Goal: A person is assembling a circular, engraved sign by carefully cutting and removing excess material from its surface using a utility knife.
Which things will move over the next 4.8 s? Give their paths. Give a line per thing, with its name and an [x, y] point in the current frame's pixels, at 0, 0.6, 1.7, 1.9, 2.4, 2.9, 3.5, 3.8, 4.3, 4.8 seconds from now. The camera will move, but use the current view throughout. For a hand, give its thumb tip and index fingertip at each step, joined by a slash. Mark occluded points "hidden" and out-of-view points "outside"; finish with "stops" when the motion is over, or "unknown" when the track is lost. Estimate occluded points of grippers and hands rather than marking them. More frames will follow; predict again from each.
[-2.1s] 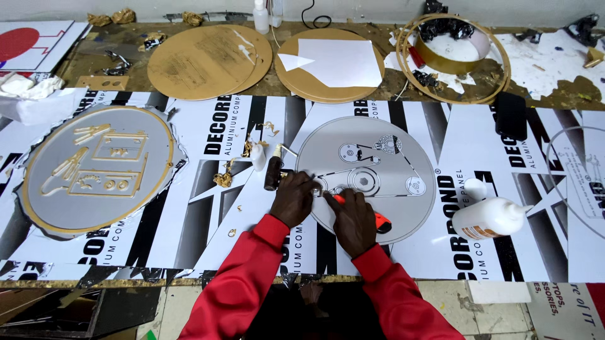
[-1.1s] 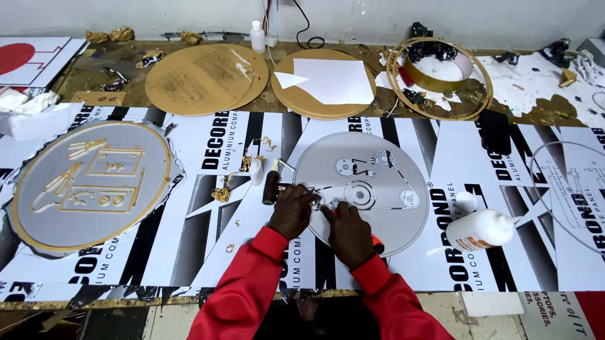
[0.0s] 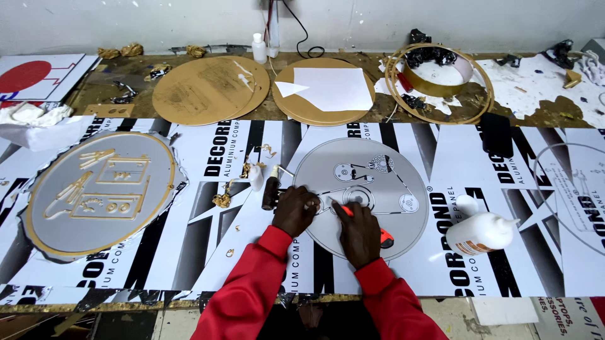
left hand: [316, 207]/[318, 206] [311, 200]/[310, 202] [299, 211]/[312, 209] stops
right hand: [345, 224]/[335, 204] [344, 226]/[335, 202] [343, 226]/[325, 214] stops

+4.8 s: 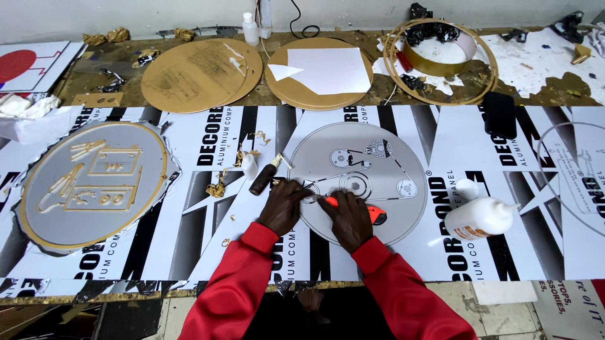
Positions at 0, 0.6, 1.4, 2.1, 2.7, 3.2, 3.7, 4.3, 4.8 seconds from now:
left hand: [297, 203]/[311, 197] [297, 202]/[310, 194] [294, 194]/[306, 190] [302, 197]/[308, 185] [292, 201]/[292, 198] [299, 183]/[301, 177] [301, 192]/[306, 186] [277, 195]/[281, 186] [277, 198]/[283, 179]

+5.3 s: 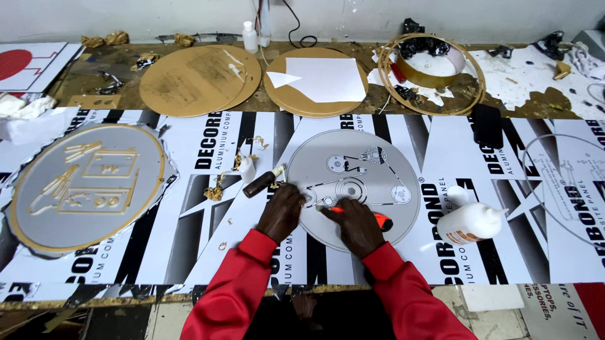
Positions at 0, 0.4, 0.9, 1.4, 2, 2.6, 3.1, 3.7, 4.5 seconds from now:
left hand: [301, 202]/[304, 202] [299, 199]/[302, 199] [281, 201]/[291, 195] [302, 207]/[312, 191] [304, 212]/[317, 200] [306, 211]/[316, 200] [307, 208]/[316, 193] [318, 188]/[319, 185] [311, 188]/[316, 184]
right hand: [342, 224]/[323, 210] [343, 224]/[323, 210] [343, 225]/[322, 209] [344, 225]/[324, 209] [339, 224]/[321, 208] [337, 228]/[320, 206] [337, 222]/[321, 202] [342, 220]/[329, 199] [342, 217]/[332, 198]

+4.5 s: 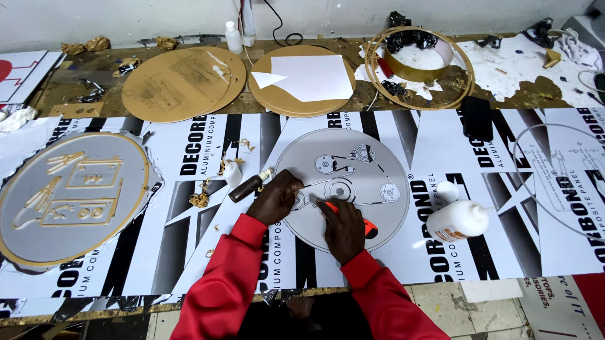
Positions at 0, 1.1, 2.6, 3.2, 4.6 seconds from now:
orange utility knife: [346, 216] [346, 215] [360, 210] [383, 203] [380, 205]
small clear plastic cutout: hidden hidden [325, 186] [336, 174] [337, 179]
left hand: [296, 192]/[301, 188] [295, 188]/[302, 183] [319, 180]/[319, 183] [324, 167]/[327, 173] [333, 176]/[330, 177]
right hand: [329, 219]/[318, 202] [329, 217]/[321, 202] [343, 206]/[340, 194] [369, 197]/[367, 185] [365, 195]/[366, 187]

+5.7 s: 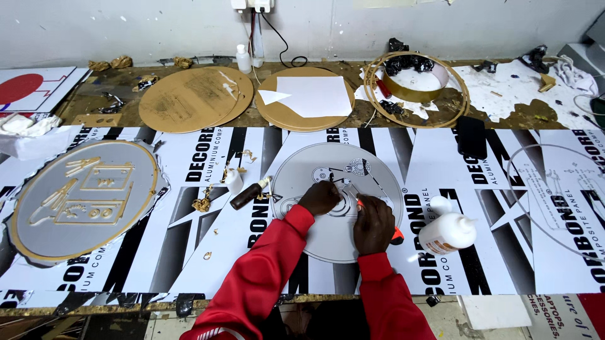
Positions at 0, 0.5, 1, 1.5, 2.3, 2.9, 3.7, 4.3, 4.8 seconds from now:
orange utility knife: [372, 213] [373, 216] [372, 215] [372, 215] [373, 214] [374, 210] [383, 206] stops
small clear plastic cutout: [344, 194] [340, 193] [336, 198] [335, 201] [339, 201] [350, 191] [364, 174] hidden hidden
left hand: [339, 196]/[336, 199] [334, 193]/[335, 192] [324, 213]/[324, 210] [327, 213]/[324, 211] [329, 215]/[328, 206] [347, 203]/[345, 203] [355, 159]/[354, 160] [344, 173]/[358, 167] [337, 178]/[344, 173]
right hand: [358, 205]/[361, 196] [359, 206]/[361, 196] [359, 206]/[361, 197] [361, 205]/[361, 196] [359, 204]/[360, 196] [364, 203]/[365, 194] [377, 201]/[383, 193] stops

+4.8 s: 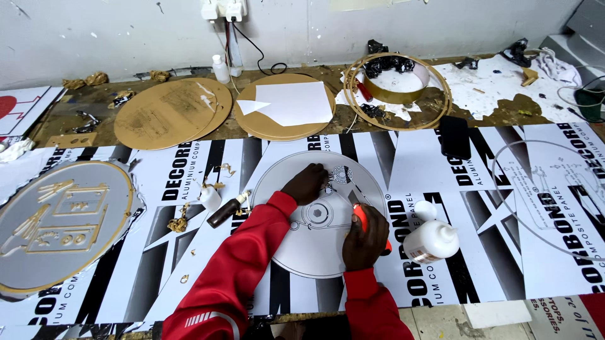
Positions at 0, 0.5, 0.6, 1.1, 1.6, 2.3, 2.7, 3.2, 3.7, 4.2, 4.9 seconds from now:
left hand: [317, 189]/[324, 183] [326, 176]/[326, 175] [320, 176]/[320, 175] [305, 209]/[315, 185] [292, 188]/[295, 179] [310, 174]/[312, 170] [293, 178]/[294, 171] [312, 174]/[316, 175] [320, 183]/[315, 178] [314, 186]/[309, 177] [327, 175]/[329, 174]

